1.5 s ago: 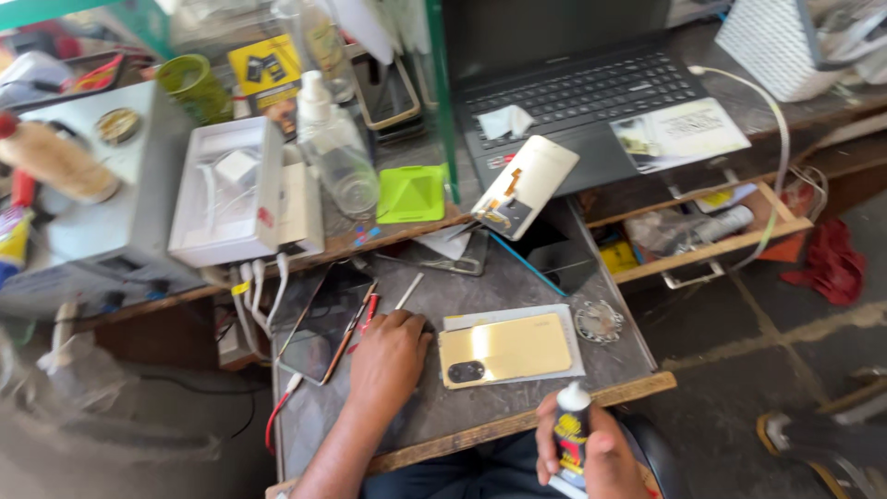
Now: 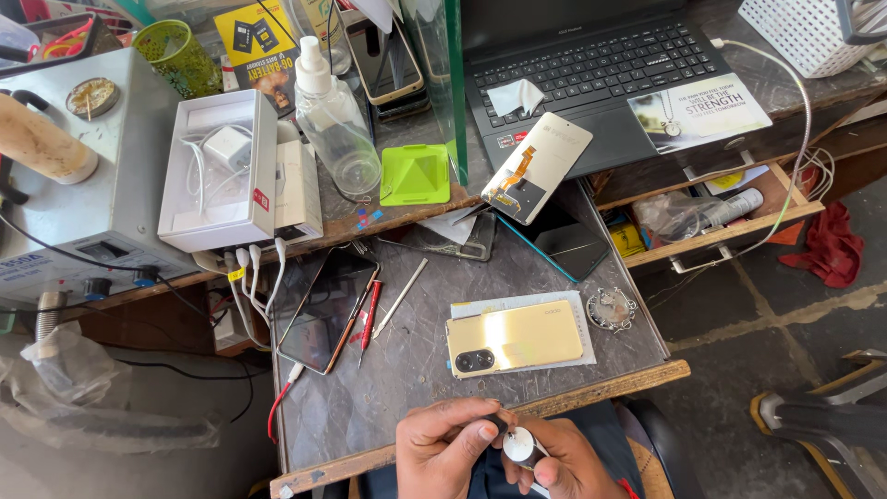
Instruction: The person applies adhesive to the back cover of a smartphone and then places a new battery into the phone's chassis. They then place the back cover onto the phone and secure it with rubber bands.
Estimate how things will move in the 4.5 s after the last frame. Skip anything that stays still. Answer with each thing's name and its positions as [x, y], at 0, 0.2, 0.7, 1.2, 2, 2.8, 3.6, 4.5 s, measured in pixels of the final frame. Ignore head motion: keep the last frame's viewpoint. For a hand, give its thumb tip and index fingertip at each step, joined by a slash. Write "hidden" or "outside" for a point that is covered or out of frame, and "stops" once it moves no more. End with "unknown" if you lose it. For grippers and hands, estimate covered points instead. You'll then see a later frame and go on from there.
black glue tube: [525, 453] [525, 452] [521, 445] [511, 444] [473, 449] [341, 395] stops
small black glue cap: [495, 423] [497, 424] [492, 425] [490, 436] [462, 431] hidden hidden hidden
left hand: [488, 427]/[492, 406] [490, 427]/[492, 407] [493, 430]/[484, 411] [491, 442]/[487, 417] [489, 468]/[473, 393] [477, 379]/[488, 327] [465, 371]/[481, 331] [470, 290]/[470, 284]
right hand: [561, 459]/[490, 426] [557, 461]/[493, 428] [537, 469]/[497, 413] [522, 471]/[489, 423] [510, 461]/[471, 456] [570, 364]/[563, 347] [563, 360]/[544, 324] [555, 315]/[548, 298]

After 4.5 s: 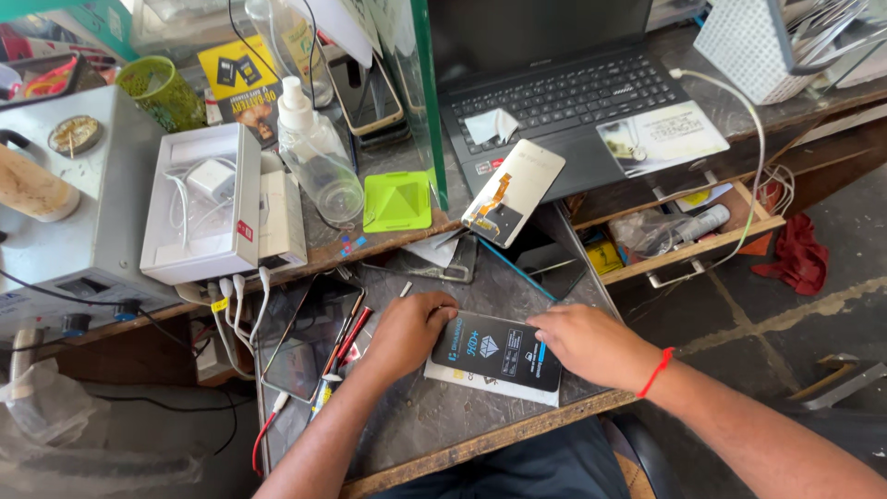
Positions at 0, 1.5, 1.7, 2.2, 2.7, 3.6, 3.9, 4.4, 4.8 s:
gold smartphone: [496, 351] [472, 373] stops
black and blue HD+ screen film: [496, 351] [470, 375] stops
open white box with charger: [201, 201] [201, 201] [201, 201] [201, 201] [203, 164] [225, 183] [221, 198] stops
translucent white protector sleeve: hidden hidden hidden hidden hidden [384, 353] [422, 371] [474, 419] [479, 423]
glass screen protector: hidden hidden hidden hidden hidden [374, 365] [418, 376] [473, 422] [481, 422]
left hand: [451, 313]/[452, 306] [396, 445]/[413, 452] [414, 455]/[427, 462] [250, 385]/[211, 369] [207, 233]/[199, 218] [221, 251]/[224, 221] [429, 457]/[407, 401] [441, 489]/[433, 431] [418, 469]/[408, 473]
right hand: [535, 334]/[528, 318] [441, 453]/[433, 429] [428, 468]/[427, 454] outside [306, 335]/[303, 304] [443, 390]/[429, 387] [479, 431]/[469, 409] [498, 377]/[501, 332] [538, 382]/[509, 379]

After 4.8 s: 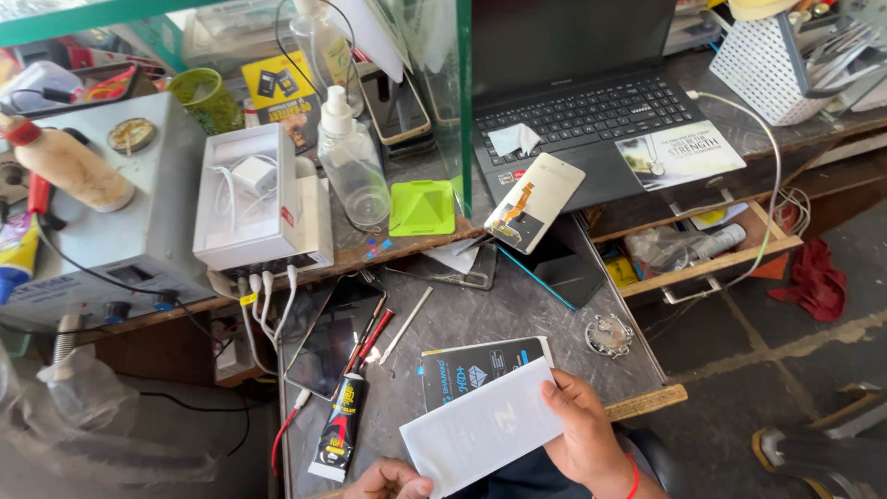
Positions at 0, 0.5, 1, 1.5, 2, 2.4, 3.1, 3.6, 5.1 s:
translucent white protector sleeve: [485, 427] [484, 454] [446, 481] outside outside outside [472, 496] stops
glass screen protector: [488, 426] [486, 453] [516, 436] [550, 434] [548, 437] [549, 437] [485, 391] [482, 369] [482, 376]
black and gold Z+ backing film: hidden hidden [522, 432] [550, 434] [548, 437] [549, 437] [485, 391] [482, 369] [482, 376]
left hand: [422, 474]/[412, 478] outside/[423, 482] [430, 488]/[422, 465] [449, 495]/[416, 469] [434, 458]/[414, 428] outside [445, 427]/[418, 344] [439, 416]/[419, 338] [425, 417]/[417, 363]
right hand: [547, 383]/[517, 379] [544, 405]/[510, 411] [556, 396]/[532, 413] [554, 365]/[556, 367] [542, 368]/[545, 369] [521, 382]/[524, 376] [518, 382]/[502, 358] [551, 358]/[551, 334] [548, 397]/[551, 365]

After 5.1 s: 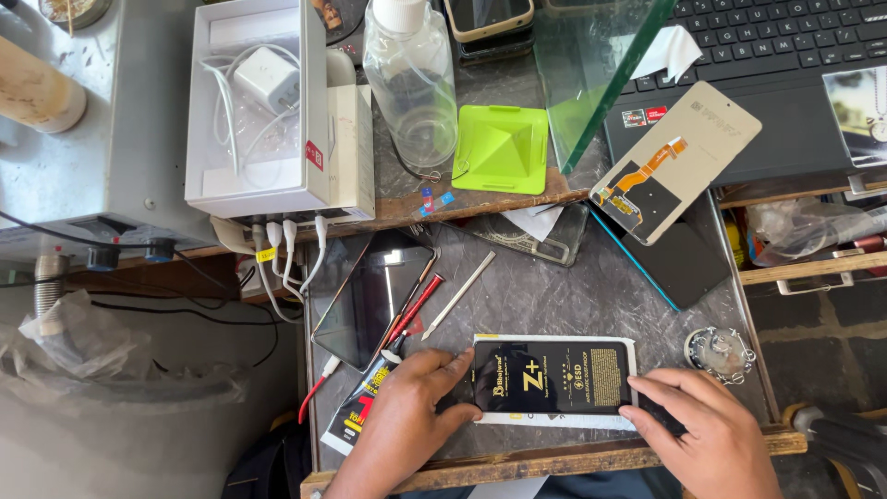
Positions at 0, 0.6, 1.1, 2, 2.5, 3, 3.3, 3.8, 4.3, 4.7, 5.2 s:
glass screen protector: [550, 377] [553, 376] [558, 380] [552, 386] [550, 380] [546, 375] [545, 371] [549, 370] [550, 370] [555, 368] [571, 370]
black and gold Z+ backing film: [550, 377] [553, 376] [558, 380] [552, 386] [550, 380] [546, 375] [545, 371] [549, 370] [550, 370] [555, 368] [571, 370]
left hand: [477, 420]/[470, 351] [481, 421]/[469, 346] [481, 424]/[472, 355] [480, 437]/[468, 367] [481, 426]/[469, 359] [458, 381]/[463, 352] [456, 377]/[458, 349] [460, 363]/[462, 346] [467, 361]/[459, 349] stops
right hand: [628, 414]/[638, 376] [623, 409]/[637, 355] [633, 422]/[641, 361] [635, 424]/[635, 363] [628, 419]/[632, 366] [580, 421]/[570, 336] [604, 414]/[598, 334] [605, 410]/[586, 323] [599, 409]/[578, 322] [624, 412]/[603, 325] [642, 410]/[616, 321]

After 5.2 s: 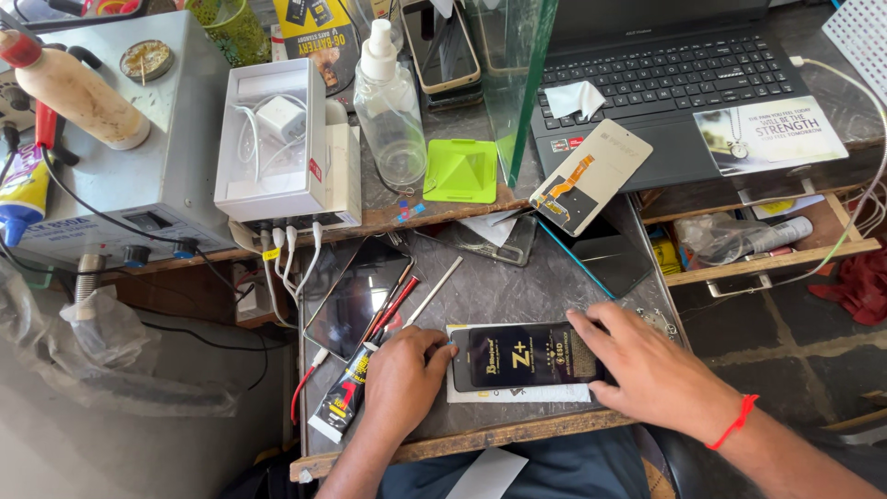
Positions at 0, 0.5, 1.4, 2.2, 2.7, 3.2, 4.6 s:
black and blue HD+ screen film: hidden [518, 344] [532, 356] [562, 356] [585, 388] [621, 398] [597, 472]
glass screen protector: [536, 355] [542, 388] [534, 426] [545, 443] [568, 452] [616, 484] outside
black and gold Z+ backing film: [536, 355] [542, 388] [534, 426] [545, 443] [568, 452] [616, 484] outside
left hand: [451, 349]/[441, 342] [456, 346]/[445, 347] [492, 351]/[477, 354] [550, 345]/[534, 349] [600, 349]/[581, 352] [657, 360]/[635, 360] outside
right hand: [597, 386]/[570, 310] [603, 427]/[578, 341] [599, 460]/[561, 375] [610, 478]/[574, 394] [630, 496]/[599, 405] outside/[656, 444] outside

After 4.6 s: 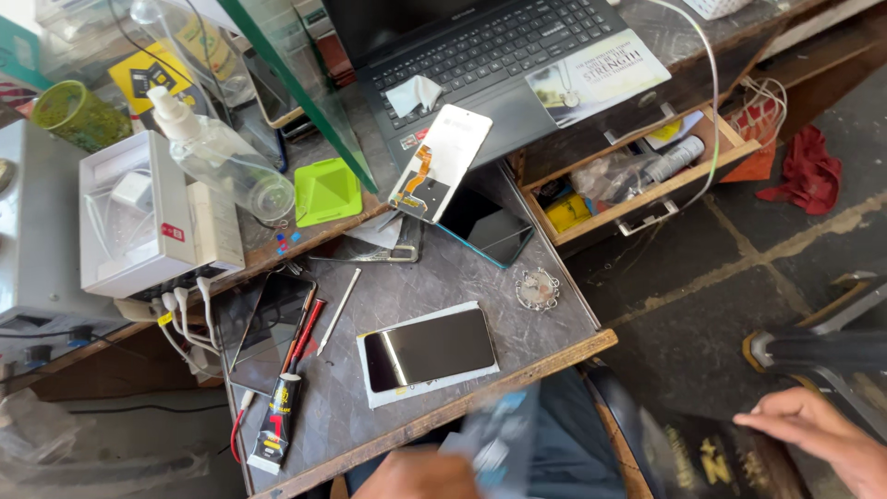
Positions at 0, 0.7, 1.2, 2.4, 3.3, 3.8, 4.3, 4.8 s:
glass screen protector: [707, 460] [479, 490] [486, 493] [496, 493] [450, 332] [444, 325] [430, 319] [424, 322]
black and gold Z+ backing film: [707, 460] [479, 490] [471, 496] outside hidden hidden hidden hidden
left hand: [492, 496]/[483, 485] outside outside outside [378, 412]/[347, 324] [388, 387]/[359, 305] [377, 386]/[321, 294] [358, 377]/[290, 302]
right hand: [776, 437]/[738, 418] outside/[506, 439] outside/[487, 483] outside/[498, 468] [502, 362]/[475, 290] [495, 350]/[466, 282] [482, 338]/[449, 279] [475, 338]/[440, 282]

